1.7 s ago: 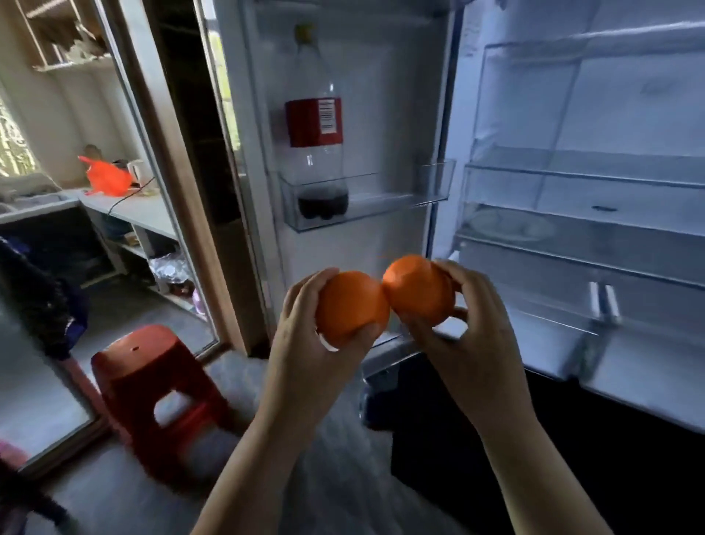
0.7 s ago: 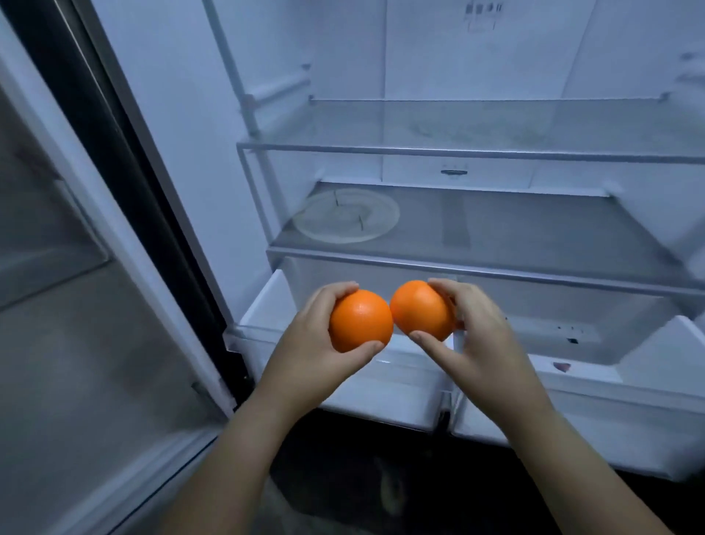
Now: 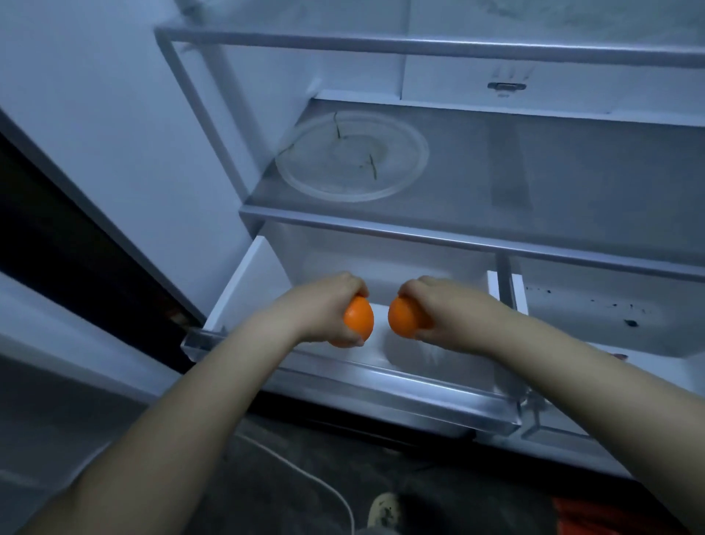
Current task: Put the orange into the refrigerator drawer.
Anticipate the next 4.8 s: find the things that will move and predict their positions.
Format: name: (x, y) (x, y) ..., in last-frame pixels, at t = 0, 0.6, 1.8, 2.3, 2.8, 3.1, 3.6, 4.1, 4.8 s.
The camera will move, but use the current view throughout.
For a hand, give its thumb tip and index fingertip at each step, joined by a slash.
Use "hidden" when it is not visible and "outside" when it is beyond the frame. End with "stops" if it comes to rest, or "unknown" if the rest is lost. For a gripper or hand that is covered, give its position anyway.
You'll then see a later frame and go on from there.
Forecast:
orange: (354, 320) (340, 317) (359, 401) (359, 401) hidden hidden hidden hidden hidden
orange: (408, 315) (389, 327) (404, 363) (404, 363) hidden hidden hidden hidden hidden
left hand: (363, 339)/(367, 290) (352, 328)/(360, 293) (359, 283)/(332, 224) unknown
right hand: (404, 329)/(403, 295) (401, 327)/(385, 303) (405, 312)/(395, 249) unknown

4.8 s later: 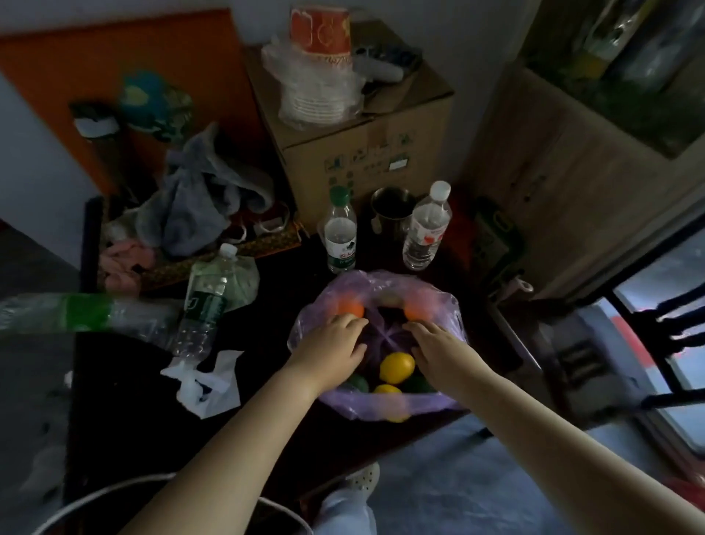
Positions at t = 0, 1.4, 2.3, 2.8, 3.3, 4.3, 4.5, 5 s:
orange: (349, 308) (365, 300) hidden hidden hidden hidden hidden hidden
left hand: (367, 339)/(368, 311) (368, 319)/(368, 268) unknown
right hand: (411, 342)/(402, 314) (407, 322)/(417, 270) unknown

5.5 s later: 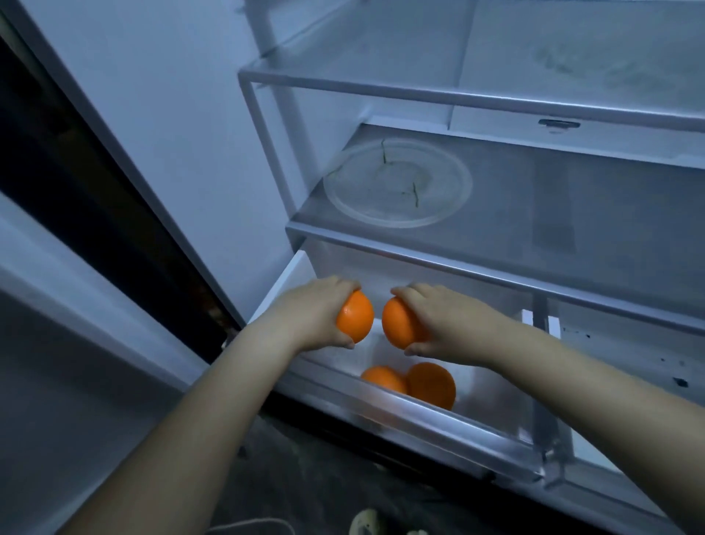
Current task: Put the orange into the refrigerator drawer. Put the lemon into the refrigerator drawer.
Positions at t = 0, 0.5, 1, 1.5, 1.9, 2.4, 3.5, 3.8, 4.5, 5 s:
orange: (351, 317) (345, 334) (345, 344) stops
orange: (404, 322) (391, 335) (388, 345) (385, 345) (403, 369) hidden hidden hidden hidden hidden
left hand: (356, 343)/(362, 281) (348, 352)/(357, 306) (350, 357)/(356, 314) (361, 341)/(359, 299) (326, 291)/(310, 253) unknown
right hand: (400, 346)/(389, 280) (390, 350)/(374, 307) (387, 360)/(369, 313) (381, 352)/(369, 310) (345, 313)/(328, 265) unknown

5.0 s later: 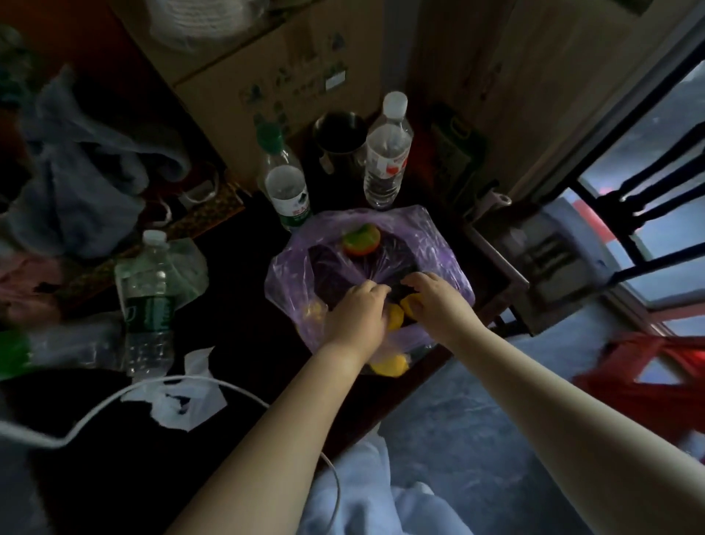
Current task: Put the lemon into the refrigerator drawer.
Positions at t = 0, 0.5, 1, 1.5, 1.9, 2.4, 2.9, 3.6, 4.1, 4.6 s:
yellow lemon: (391, 317) (389, 318) (435, 287) hidden hidden hidden hidden hidden hidden hidden
yellow lemon: (411, 306) (417, 302) (524, 305) hidden hidden hidden hidden hidden hidden hidden
left hand: (382, 306)/(387, 283) (380, 328)/(390, 298) (433, 309)/(439, 253) unknown
right hand: (412, 300)/(403, 277) (415, 311)/(414, 282) (506, 318)/(529, 274) unknown

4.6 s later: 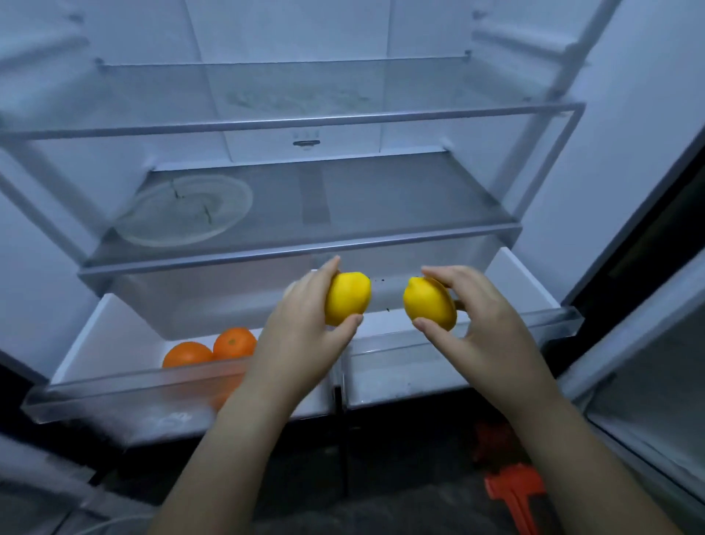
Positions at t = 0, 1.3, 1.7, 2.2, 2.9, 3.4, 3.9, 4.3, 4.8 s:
yellow lemon: (347, 297) (382, 321) (378, 325) (387, 314) hidden hidden hidden hidden hidden
yellow lemon: (430, 302) (410, 309) (409, 314) (430, 324) hidden hidden hidden hidden hidden
left hand: (359, 315)/(342, 254) (376, 318)/(378, 307) (373, 322)/(375, 308) (389, 273)/(376, 254) unknown
right hand: (416, 320)/(421, 271) (414, 308)/(402, 299) (411, 319)/(398, 300) (392, 281)/(384, 269) unknown

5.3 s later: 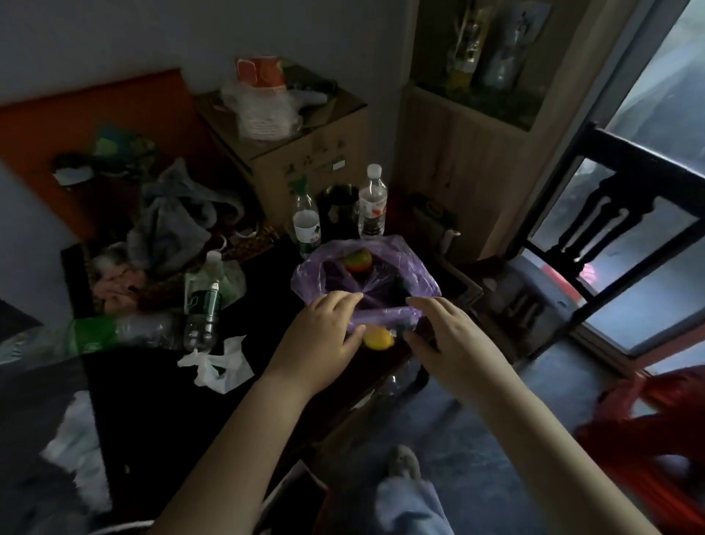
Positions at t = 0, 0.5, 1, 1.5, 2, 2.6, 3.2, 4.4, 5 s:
yellow lemon: (320, 310) (320, 310) (320, 310) (320, 310) (324, 306) (327, 319) (345, 318) (412, 253) outside
yellow lemon: (379, 338) (379, 338) (379, 338) (379, 338) (375, 329) (375, 335) (375, 332) (467, 268) hidden
purple plastic bag: (366, 287) (366, 287) (363, 290) (361, 307) stops
left hand: (365, 321)/(362, 287) (360, 275)/(360, 263) (336, 308)/(337, 292) (328, 341)/(323, 323) (333, 306)/(332, 296) (333, 323)/(328, 299) (352, 319)/(345, 291) (413, 271)/(433, 221) unknown
right hand: (403, 329)/(405, 292) (382, 286)/(372, 281) (373, 311)/(367, 311) (386, 337)/(380, 335) (371, 325)/(373, 316) (375, 352)/(369, 327) (372, 321)/(373, 316) (450, 280)/(470, 239) unknown

